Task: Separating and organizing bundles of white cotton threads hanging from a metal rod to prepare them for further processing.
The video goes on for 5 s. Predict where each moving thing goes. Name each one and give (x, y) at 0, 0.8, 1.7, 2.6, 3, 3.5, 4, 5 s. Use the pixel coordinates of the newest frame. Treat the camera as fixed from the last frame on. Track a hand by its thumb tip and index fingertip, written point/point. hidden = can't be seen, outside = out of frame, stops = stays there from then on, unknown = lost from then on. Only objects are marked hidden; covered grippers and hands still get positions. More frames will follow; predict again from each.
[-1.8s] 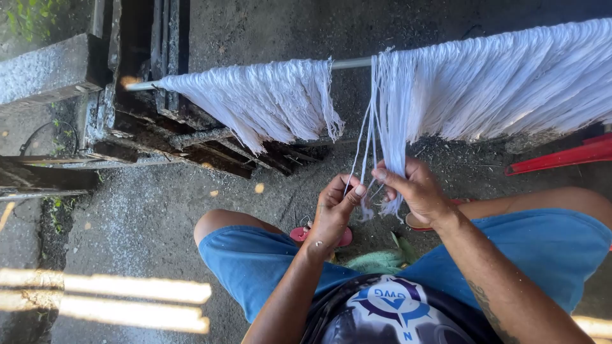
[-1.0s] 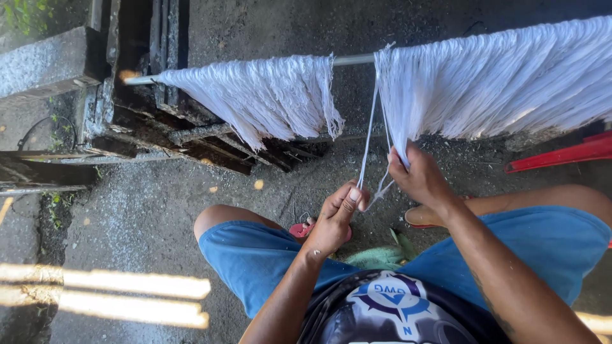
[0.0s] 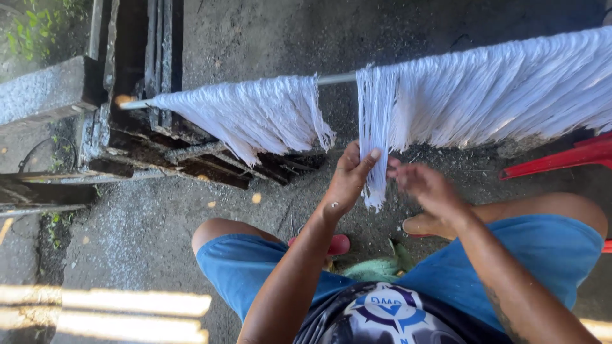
white cotton thread bundle: (376, 134) (385, 131) (388, 139) (338, 159) (352, 138) (357, 141) (362, 144) (366, 154)
left hand: (377, 151)/(378, 144) (394, 145)/(390, 148) (391, 136)/(384, 147) (362, 192)/(370, 196) (363, 180)/(363, 180) (359, 178)/(356, 179) (339, 170)/(341, 165) (350, 179)/(356, 185)
right hand: (400, 182)/(393, 170) (390, 153)/(388, 158) (400, 150)/(390, 164) (397, 150)/(388, 154) (369, 170)/(371, 174) (372, 169)/(375, 168) (384, 164)/(386, 160) (394, 179)/(392, 184)

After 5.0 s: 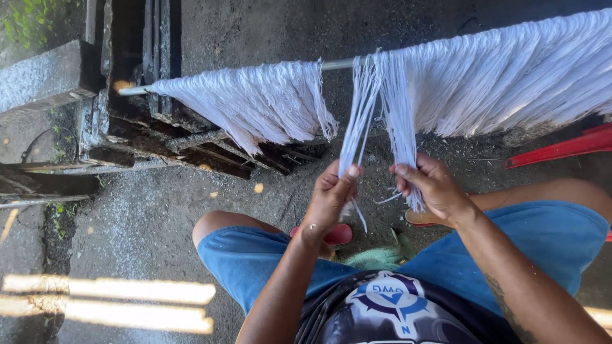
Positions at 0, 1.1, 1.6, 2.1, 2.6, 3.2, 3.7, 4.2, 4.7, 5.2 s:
white cotton thread bundle: (387, 124) (409, 147) (486, 119) (468, 136) (468, 136) (468, 136) (342, 114) (333, 131) (316, 139) (305, 139)
green plastic stool: (377, 258) (377, 258) (377, 258) (389, 259) (374, 273) (346, 262) stops
left hand: (355, 168)/(361, 174) (386, 198)/(391, 210) (377, 230)/(375, 219) (384, 271)/(374, 247) (380, 287)/(366, 284) (352, 213)/(350, 206) (306, 82)/(313, 59) (358, 139)/(362, 132) (351, 162)/(350, 166) (330, 163)/(329, 168)
right hand: (399, 168)/(397, 172) (371, 120)/(351, 118) (425, 156)/(417, 169) (397, 191)/(394, 192) (393, 216)/(387, 219) (365, 157)/(360, 132) (352, 91)/(342, 87) (348, 195)/(346, 192) (364, 147)/(366, 151) (403, 140)/(403, 140)

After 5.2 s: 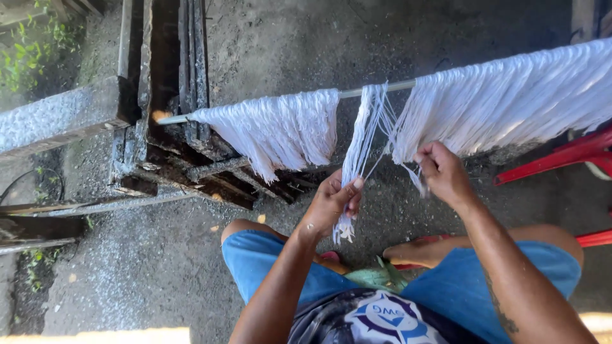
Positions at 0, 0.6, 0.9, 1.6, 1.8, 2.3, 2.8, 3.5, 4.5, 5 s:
white cotton thread bundle: (359, 153) (367, 141) (361, 123) (377, 135) (375, 136) (372, 136) stops
left hand: (362, 180)/(360, 185) (365, 182)/(364, 188) (336, 167)/(333, 168) (386, 180)/(384, 183) (386, 180)/(386, 182) (388, 181)/(383, 182) (392, 185)/(385, 183) (387, 191)/(381, 187) (396, 171)/(392, 174) (373, 168)/(372, 171)
right hand: (419, 159)/(418, 158) (377, 171)/(368, 178) (456, 161)/(448, 179) (400, 183)/(391, 184) (381, 162)/(377, 162) (380, 174)/(375, 175) (381, 176)/(379, 176) (380, 181)/(377, 182) (396, 180)/(393, 191) (378, 164)/(380, 167)

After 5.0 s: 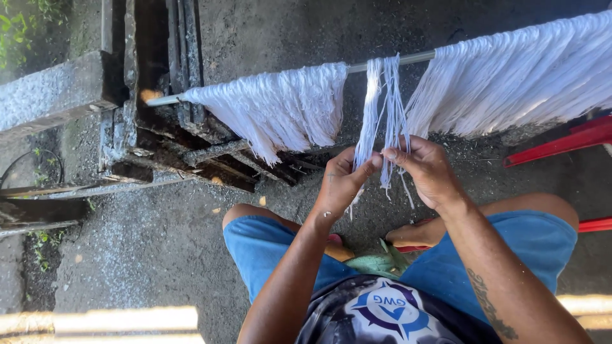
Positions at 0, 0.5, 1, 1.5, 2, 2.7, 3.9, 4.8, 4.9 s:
white cotton thread bundle: (382, 126) (379, 128) (378, 127) (382, 119) (376, 128) (371, 118) (378, 126) (378, 126) (383, 128)
left hand: (382, 157)/(380, 159) (369, 165)/(367, 166) (379, 170)/(379, 171) (350, 147)/(353, 151) (362, 168)/(364, 168) (343, 172)/(356, 182) (364, 176)/(362, 179) (358, 164)/(356, 170) (342, 163)/(341, 167)
right hand: (386, 151)/(389, 155) (411, 146)/(404, 145) (400, 149)/(399, 149) (389, 142)/(383, 143) (375, 152)/(368, 156) (384, 145)/(388, 148) (364, 153)/(368, 155) (359, 157)/(361, 159) (381, 153)/(377, 156)

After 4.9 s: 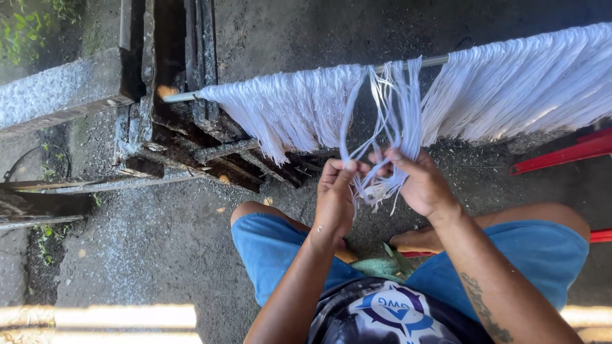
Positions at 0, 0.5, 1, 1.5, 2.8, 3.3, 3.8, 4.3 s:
white cotton thread bundle: (395, 129) (387, 122) (389, 117) (389, 125) (396, 114) (391, 125) (396, 112) (417, 136)
left hand: (353, 162)/(352, 167) (363, 168)/(368, 173) (359, 169)/(368, 175) (365, 175)/(362, 182) (353, 163)/(358, 169) (358, 170)/(355, 176) (347, 186)/(365, 199) (396, 201)/(401, 208)
right hand: (392, 154)/(388, 157) (386, 141)/(383, 143) (395, 125)/(397, 116) (366, 160)/(365, 161) (393, 139)/(395, 136) (365, 154)/(362, 159) (395, 130)/(401, 130) (417, 159)/(405, 169)

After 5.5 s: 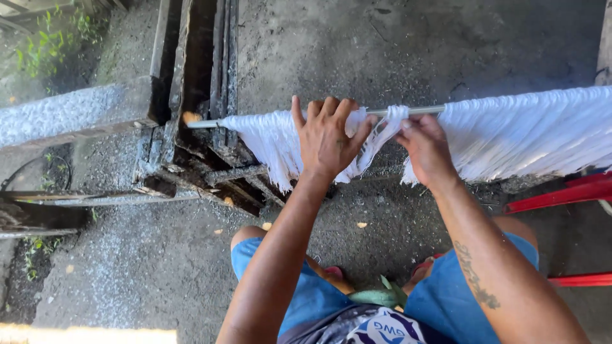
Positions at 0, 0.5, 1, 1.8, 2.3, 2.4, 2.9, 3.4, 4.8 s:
white cotton thread bundle: (387, 132) (398, 141) (403, 150) (414, 170) (403, 155) (407, 147) (423, 129) (416, 139) (415, 172)
left hand: (370, 117)/(353, 108) (352, 128)/(348, 109) (388, 171)/(382, 149) (391, 161)/(394, 159) (396, 156)/(393, 155) (372, 149)/(372, 150) (387, 124)/(380, 121) (368, 149)/(381, 168) (412, 194)/(406, 189)
right hand: (403, 122)/(403, 114) (390, 146)/(387, 154) (388, 186)/(380, 185) (409, 208)/(401, 210) (412, 148)/(412, 146) (419, 142)/(417, 141) (428, 123)/(426, 118) (407, 145)/(392, 146) (417, 184)/(415, 182)

